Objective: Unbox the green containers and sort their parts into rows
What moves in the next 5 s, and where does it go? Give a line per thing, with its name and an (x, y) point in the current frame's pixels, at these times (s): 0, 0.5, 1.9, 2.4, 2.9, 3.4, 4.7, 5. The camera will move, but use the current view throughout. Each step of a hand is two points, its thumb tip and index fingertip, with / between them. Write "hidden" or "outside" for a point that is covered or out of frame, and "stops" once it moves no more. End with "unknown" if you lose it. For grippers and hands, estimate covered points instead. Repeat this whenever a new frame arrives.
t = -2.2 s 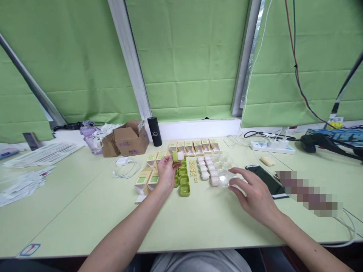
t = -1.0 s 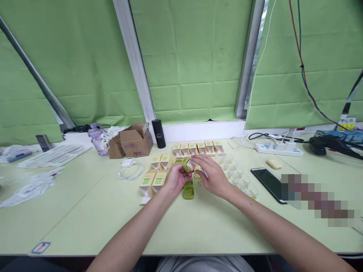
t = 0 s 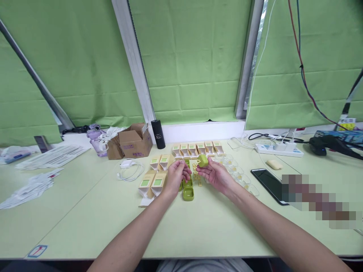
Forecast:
green container base: (203, 161) (194, 165) (193, 170) (194, 168) (194, 167) (194, 166) (188, 160) (188, 161)
pale pink insert: (197, 165) (200, 165) (198, 169) (200, 167) (201, 165) (213, 156) (208, 174) (209, 186)
left hand: (188, 159)/(187, 167) (193, 165)/(190, 160) (196, 170)/(198, 164) (198, 172)/(197, 161) (198, 171)/(196, 163) (196, 169)/(192, 160) (189, 163)/(184, 155) (189, 163)/(184, 155)
right hand: (206, 157)/(203, 162) (198, 168)/(199, 161) (199, 172)/(194, 165) (199, 170)/(197, 163) (200, 166)/(198, 164) (215, 155)/(211, 157) (211, 179)/(206, 173) (214, 189)/(207, 186)

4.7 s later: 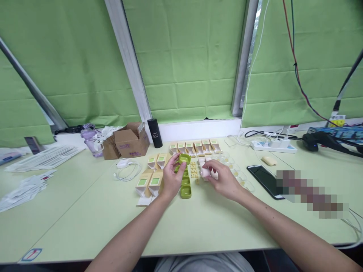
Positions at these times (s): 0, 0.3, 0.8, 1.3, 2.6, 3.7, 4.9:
green container base: (185, 159) (185, 159) (186, 159) (187, 160) (193, 165) (197, 166) (197, 170)
pale pink insert: (205, 172) (206, 183) (207, 184) (207, 183) hidden hidden hidden
left hand: (186, 161)/(181, 153) (186, 162)/(181, 153) (187, 162)/(182, 153) (188, 164)/(183, 154) (198, 172)/(188, 166) (190, 168)/(187, 164) (192, 170)/(193, 171)
right hand: (208, 177)/(203, 171) (211, 186)/(204, 183) (213, 186)/(206, 182) (212, 185)/(208, 184) (194, 171)/(195, 161) (196, 173)/(198, 161) (196, 176)/(194, 164)

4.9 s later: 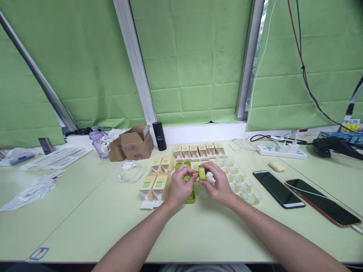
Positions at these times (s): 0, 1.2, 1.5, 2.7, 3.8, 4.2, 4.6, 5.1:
green container base: (202, 174) (199, 170) (199, 171) (200, 173) (189, 163) (187, 161) (187, 158) (184, 158)
left hand: (196, 174)/(197, 175) (198, 175)/(199, 163) (198, 176)/(200, 165) (198, 177)/(203, 168) (190, 168)/(188, 157) (188, 166)/(184, 156) (188, 160)/(185, 162) (181, 157)/(183, 162)
right hand: (200, 180)/(199, 168) (204, 175)/(201, 163) (205, 174)/(200, 168) (206, 172)/(201, 175) (204, 176)/(199, 179) (203, 186)/(199, 189) (203, 180)/(201, 183) (196, 193)/(198, 197)

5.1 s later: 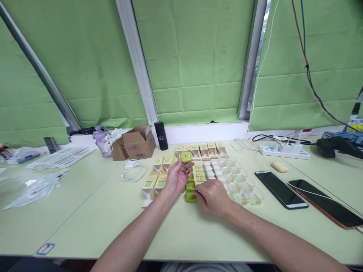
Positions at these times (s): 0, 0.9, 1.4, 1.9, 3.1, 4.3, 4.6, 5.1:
green container base: (186, 157) (176, 187) (179, 197) stops
left hand: (183, 157)/(184, 162) (172, 193)/(175, 199) (175, 202)/(176, 214) (172, 201)/(176, 205) (151, 167)/(153, 164) (149, 168)/(150, 164) stops
right hand: (198, 192)/(199, 196) (205, 185)/(207, 192) (231, 200)/(231, 206) (278, 199)/(281, 192) (266, 184)/(277, 171) (296, 203)/(290, 197) (294, 202)/(291, 198) (290, 187)/(279, 182)

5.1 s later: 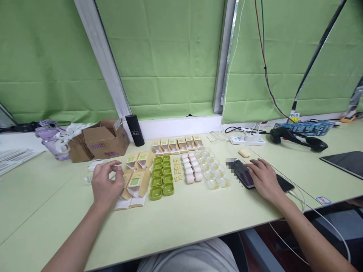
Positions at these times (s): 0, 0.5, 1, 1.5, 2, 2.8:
right hand: (250, 170)/(243, 167) (250, 175)/(242, 170) (252, 177)/(243, 179) (260, 172)/(253, 177) (264, 171)/(255, 172) (257, 167)/(250, 164)

